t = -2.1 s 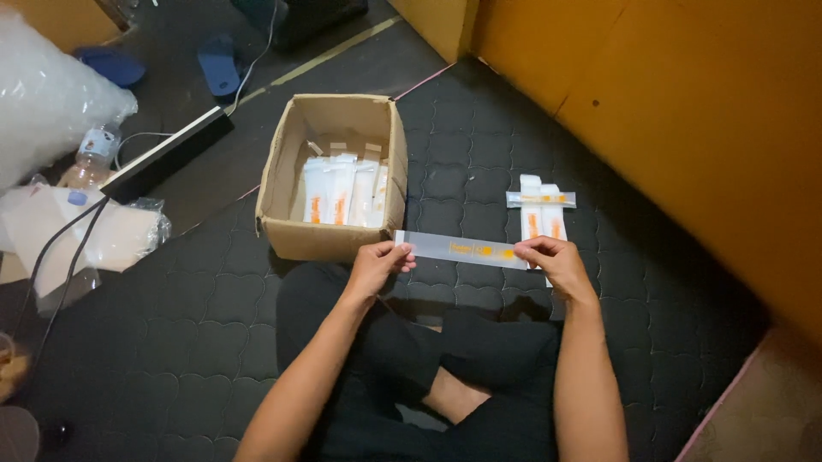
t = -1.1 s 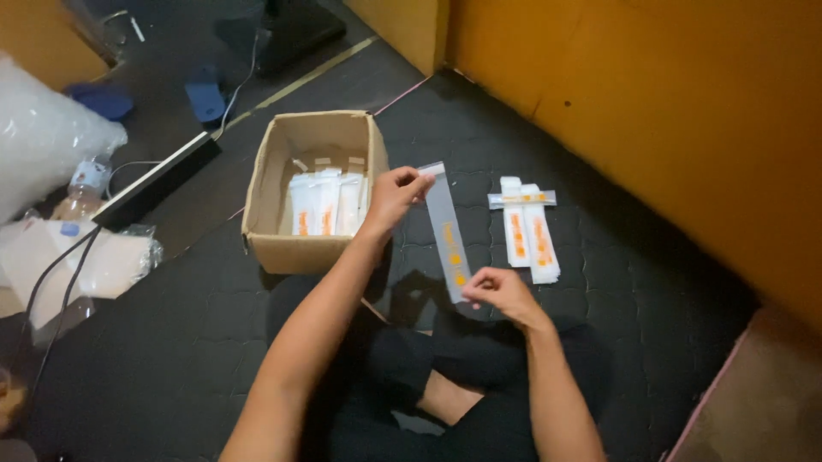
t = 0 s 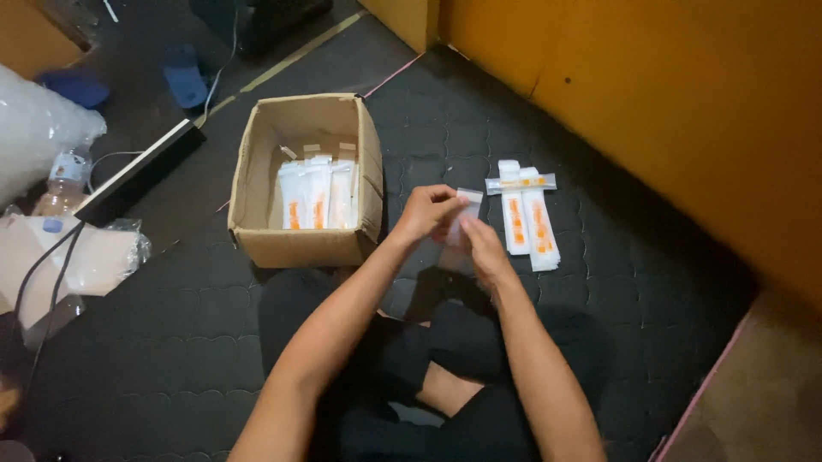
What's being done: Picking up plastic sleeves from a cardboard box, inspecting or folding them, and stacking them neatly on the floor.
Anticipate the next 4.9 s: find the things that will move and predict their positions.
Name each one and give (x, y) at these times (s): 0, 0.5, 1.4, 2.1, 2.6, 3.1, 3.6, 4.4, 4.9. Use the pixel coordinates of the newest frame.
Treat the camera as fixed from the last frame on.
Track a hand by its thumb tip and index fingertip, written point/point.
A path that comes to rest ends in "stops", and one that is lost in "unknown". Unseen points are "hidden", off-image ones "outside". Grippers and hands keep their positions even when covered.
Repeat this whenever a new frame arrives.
clear plastic sleeve with orange print: (460, 228) (457, 211) (508, 208) (495, 213) (498, 211) (498, 209) (498, 207) (506, 203) (508, 205)
narrow folded plastic sleeve with orange print: (520, 184) (520, 184) (511, 174) (506, 173) (513, 170) (506, 170) (509, 157) stops
left hand: (463, 204)/(461, 204) (461, 163)/(459, 165) (487, 180)/(484, 175) (475, 181)/(474, 177) (479, 183)/(480, 175) (474, 181)/(476, 176) (485, 177)/(480, 168) (487, 182)/(480, 175) (486, 181)/(481, 175)
right hand: (457, 217)/(450, 217) (470, 239)/(458, 232) (514, 246)/(521, 237) (503, 248)/(511, 248) (499, 241)/(508, 245) (499, 235)/(507, 238) (502, 237)/(505, 237) (509, 236)/(512, 231) (514, 240)/(521, 236)

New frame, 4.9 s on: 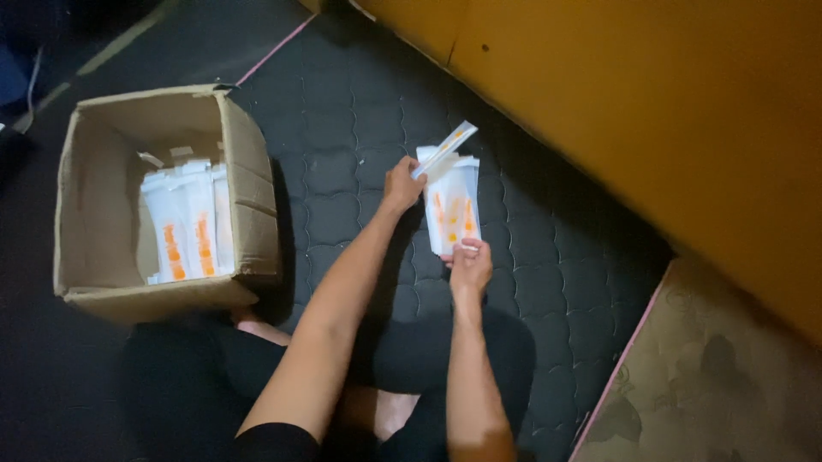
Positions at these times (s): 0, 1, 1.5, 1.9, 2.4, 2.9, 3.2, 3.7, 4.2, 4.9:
clear plastic sleeve with orange print: (450, 207) (449, 207) (443, 211) (458, 201) (466, 213) (463, 214) (465, 215) (465, 216) (462, 218) (490, 208)
narrow folded plastic sleeve with orange print: (444, 149) (445, 151) (442, 149) (448, 151) (449, 157) (452, 159) (452, 160) (452, 163) (457, 169) (474, 160)
left hand: (424, 175)/(418, 167) (428, 178)/(420, 172) (426, 174)/(419, 171) (430, 176)/(424, 169) (425, 176)/(421, 167) (429, 178)/(425, 171) (429, 178)/(424, 171) (433, 181)/(428, 175) (427, 182)/(423, 154) (170, 169)/(170, 167)
right hand: (458, 247)/(465, 241) (460, 251)/(461, 243) (449, 256)/(453, 250) (457, 237)/(464, 243) (470, 214)/(483, 212) (465, 189)/(471, 182) (463, 188)/(471, 180) (465, 189)/(476, 182) (470, 194)/(478, 191) (269, 199)/(264, 192)

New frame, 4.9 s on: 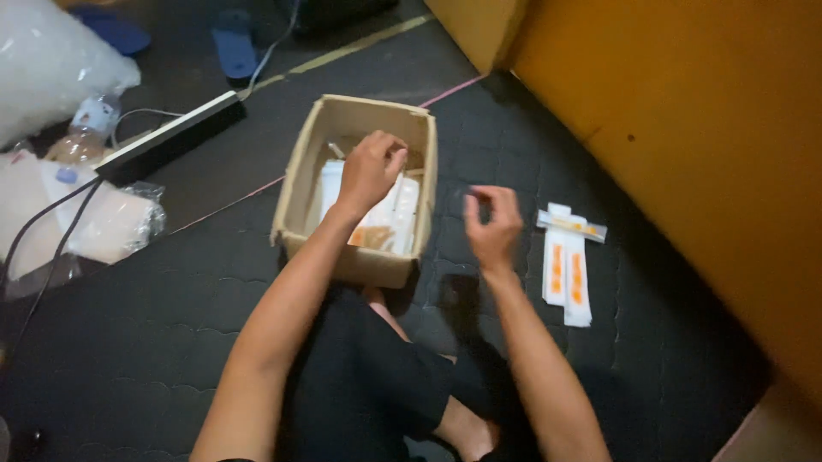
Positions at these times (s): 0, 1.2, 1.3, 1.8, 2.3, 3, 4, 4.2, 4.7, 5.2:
clear plastic sleeve with orange print: hidden (390, 177) (385, 187) (489, 248) (519, 303) (493, 305) (490, 307) (497, 298) (529, 294) (539, 320)
left hand: (405, 153)/(403, 152) (371, 184)/(372, 181) (371, 169)/(380, 175) (509, 244)/(511, 244) (553, 273)/(546, 275) (511, 255)/(508, 260) (509, 261)/(497, 277) (503, 251)/(495, 268) (471, 282)/(473, 280) (486, 301)/(488, 298)
right hand: (471, 197)/(472, 191) (385, 183)/(393, 186) (382, 171)/(383, 178) (490, 246)/(479, 240) (503, 321)/(494, 320) (471, 360)/(468, 351) (467, 360)/(459, 357) (492, 358)/(483, 356) (591, 309)/(592, 305) (488, 304)/(486, 303)

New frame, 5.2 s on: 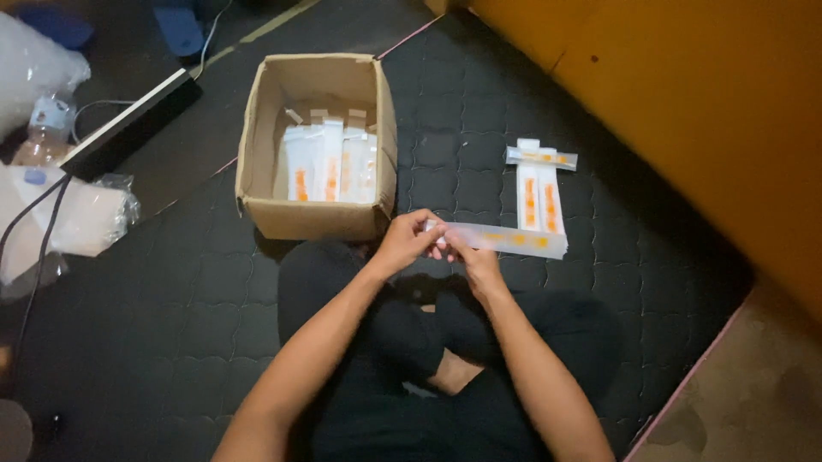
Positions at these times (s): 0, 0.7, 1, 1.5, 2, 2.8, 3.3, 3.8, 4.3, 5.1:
clear plastic sleeve with orange print: (496, 239) (476, 226) (476, 224) (489, 206) (483, 209) (479, 214) (480, 216) (482, 214) (485, 221) (481, 228)
left hand: (441, 230)/(443, 228) (425, 218)/(426, 218) (420, 213)/(424, 219) (422, 200)/(430, 193) (432, 212)/(437, 205) (423, 209)/(420, 212) (422, 212)/(421, 214) (422, 210)/(419, 212) (426, 216)/(423, 218) (436, 237)/(432, 234)
right hand: (446, 235)/(445, 235) (532, 222)/(534, 222) (535, 220)/(534, 215) (551, 214)/(547, 207) (540, 217)/(546, 211) (537, 219)/(540, 214) (537, 222)/(540, 217) (490, 224)/(489, 227) (484, 212)/(464, 201) (549, 214)/(530, 203)

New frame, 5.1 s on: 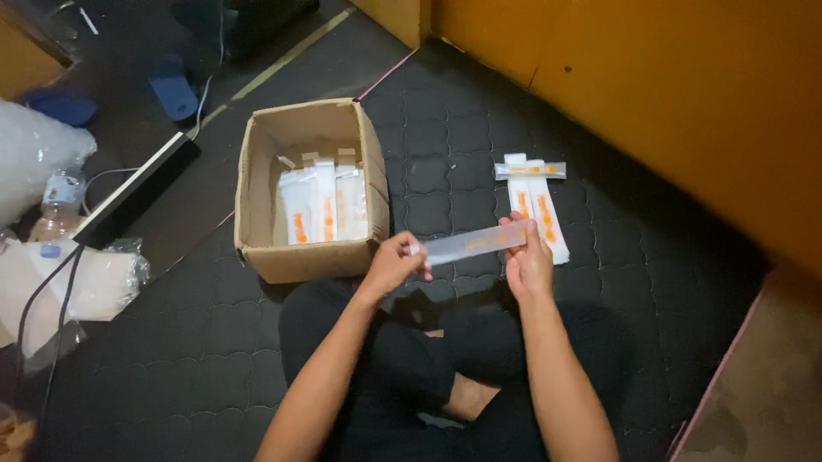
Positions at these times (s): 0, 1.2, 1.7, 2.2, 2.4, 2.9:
clear plastic sleeve with orange print: (471, 243) (471, 244) (460, 232) (460, 233) (462, 228) (468, 219)
left hand: (428, 256)/(424, 253) (481, 180)/(483, 179) (464, 173)/(464, 172) (461, 173)/(462, 172) (464, 168)/(464, 168) (477, 183)/(479, 188)
right hand: (537, 222)/(518, 212) (468, 243)/(452, 240) (465, 271)/(448, 268) (463, 274)/(446, 270) (467, 273)/(448, 268) (478, 264)/(475, 257)

